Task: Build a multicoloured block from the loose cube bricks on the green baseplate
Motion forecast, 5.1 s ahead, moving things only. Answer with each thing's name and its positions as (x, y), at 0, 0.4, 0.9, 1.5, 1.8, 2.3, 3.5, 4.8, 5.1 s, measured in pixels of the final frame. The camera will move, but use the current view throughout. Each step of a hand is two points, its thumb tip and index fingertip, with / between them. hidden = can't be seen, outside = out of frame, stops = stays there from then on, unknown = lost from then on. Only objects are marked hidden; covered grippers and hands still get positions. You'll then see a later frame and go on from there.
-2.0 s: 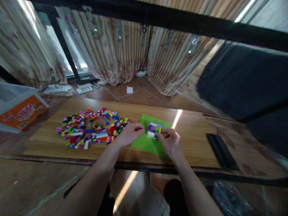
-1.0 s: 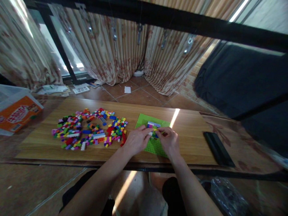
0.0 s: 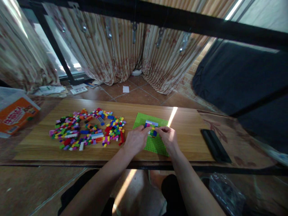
left hand: (147, 134)/(152, 128) (148, 135)/(151, 130) (144, 132)/(147, 125) (99, 112)/(100, 108) (91, 114)/(92, 111) (102, 123)/(105, 119) (112, 131)/(116, 130) (112, 130)/(118, 128) (110, 132)/(118, 128)
right hand: (155, 128)/(157, 130) (155, 128)/(156, 130) (167, 122)/(166, 128) (132, 135)/(130, 137) (120, 140)/(117, 138) (121, 135)/(118, 135) (124, 132)/(122, 129) (121, 131)/(122, 126) (120, 133)/(121, 128)

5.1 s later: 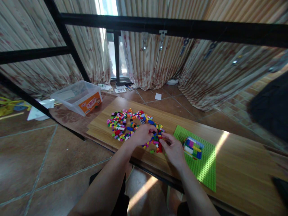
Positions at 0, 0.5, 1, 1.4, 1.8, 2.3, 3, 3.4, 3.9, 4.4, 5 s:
red brick: hidden hidden hidden hidden hidden hidden hidden (172, 143) (192, 151) (195, 152) (183, 149)
left hand: (151, 134)/(158, 133) (160, 138)/(164, 136) (164, 137)/(165, 138) (159, 132)/(160, 134) (154, 131)/(156, 130) (119, 127)/(118, 126) (129, 129)/(127, 127) (177, 146)/(174, 142) (196, 153)/(192, 147) (194, 154)/(192, 150) (185, 146)/(183, 149)
right hand: (160, 139)/(160, 134) (162, 138)/(160, 133) (165, 138)/(164, 135) (166, 137)/(165, 135) (162, 139)/(161, 137) (164, 139)/(162, 137) (167, 141)/(164, 140) (173, 149)/(172, 140) (192, 156)/(191, 151) (195, 156)/(195, 153) (179, 150)/(180, 148)

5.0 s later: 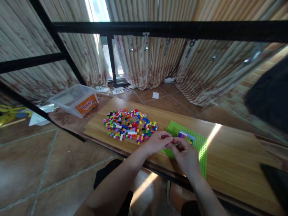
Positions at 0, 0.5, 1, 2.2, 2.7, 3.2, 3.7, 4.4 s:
red brick: (174, 142) (151, 141) (151, 137) (153, 137) hidden hidden hidden hidden
small purple brick: hidden hidden hidden hidden hidden (160, 138) (194, 140) (193, 139)
left hand: (174, 139)/(174, 141) (117, 127)/(118, 129) (117, 131)/(118, 131) (120, 133)/(120, 133) (128, 125)/(128, 126) (166, 143)/(163, 138) (179, 143)/(177, 142) (176, 143)/(175, 143)
right hand: (169, 143)/(172, 141) (150, 143)/(151, 141) (151, 139)/(151, 135) (153, 140)/(152, 137) (154, 140)/(152, 135) (162, 145)/(160, 140) (193, 142)/(193, 140) (193, 141)/(193, 138)

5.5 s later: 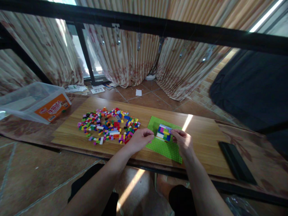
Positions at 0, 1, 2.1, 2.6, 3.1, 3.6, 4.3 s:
left hand: (155, 137)/(155, 137) (154, 139)/(155, 139) (115, 115)/(114, 118) (129, 125)/(130, 124) (133, 126)/(133, 126) (120, 119)/(120, 118) (95, 124)/(100, 120)
right hand: (171, 131)/(172, 132) (169, 130)/(171, 133) (135, 145)/(131, 137) (135, 143)/(133, 134) (135, 144)/(135, 134) (137, 136)/(135, 136) (137, 136)/(134, 136)

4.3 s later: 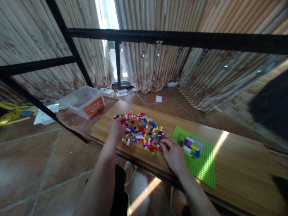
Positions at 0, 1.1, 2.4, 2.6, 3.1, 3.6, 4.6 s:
dark blue brick: hidden (151, 132) (200, 152) (201, 153) (193, 148) (187, 144) (187, 144)
left hand: (124, 124)/(128, 122) (150, 133)/(152, 134) (190, 155)/(194, 155) (187, 153)/(191, 154) (181, 149)/(184, 147) stops
right hand: (162, 143)/(159, 143) (168, 141)/(164, 140) (203, 154)/(201, 152) (201, 155)/(199, 152) (190, 150)/(193, 146) (185, 148)/(190, 143) (187, 148)/(188, 148)

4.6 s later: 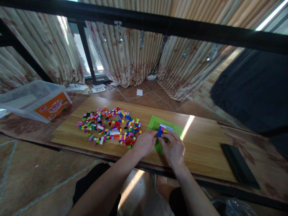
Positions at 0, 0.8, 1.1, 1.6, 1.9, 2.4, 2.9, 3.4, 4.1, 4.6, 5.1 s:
left hand: (155, 138)/(158, 136) (155, 138)/(158, 134) (156, 139)/(158, 132) (156, 139)/(158, 132) (155, 140)/(158, 132) (154, 141)/(158, 133) (154, 139)/(157, 131) (144, 128)/(147, 122) (113, 117)/(114, 112) (106, 115)/(107, 111) (111, 116)/(112, 112)
right hand: (160, 136)/(161, 136) (165, 135)/(164, 132) (166, 134)/(166, 134) (163, 135)/(162, 132) (162, 136)/(162, 132) (162, 136)/(161, 134) (166, 135)/(162, 130) (164, 133)/(160, 130) (138, 137)/(137, 135) (123, 140)/(122, 138) (115, 139)/(114, 137)

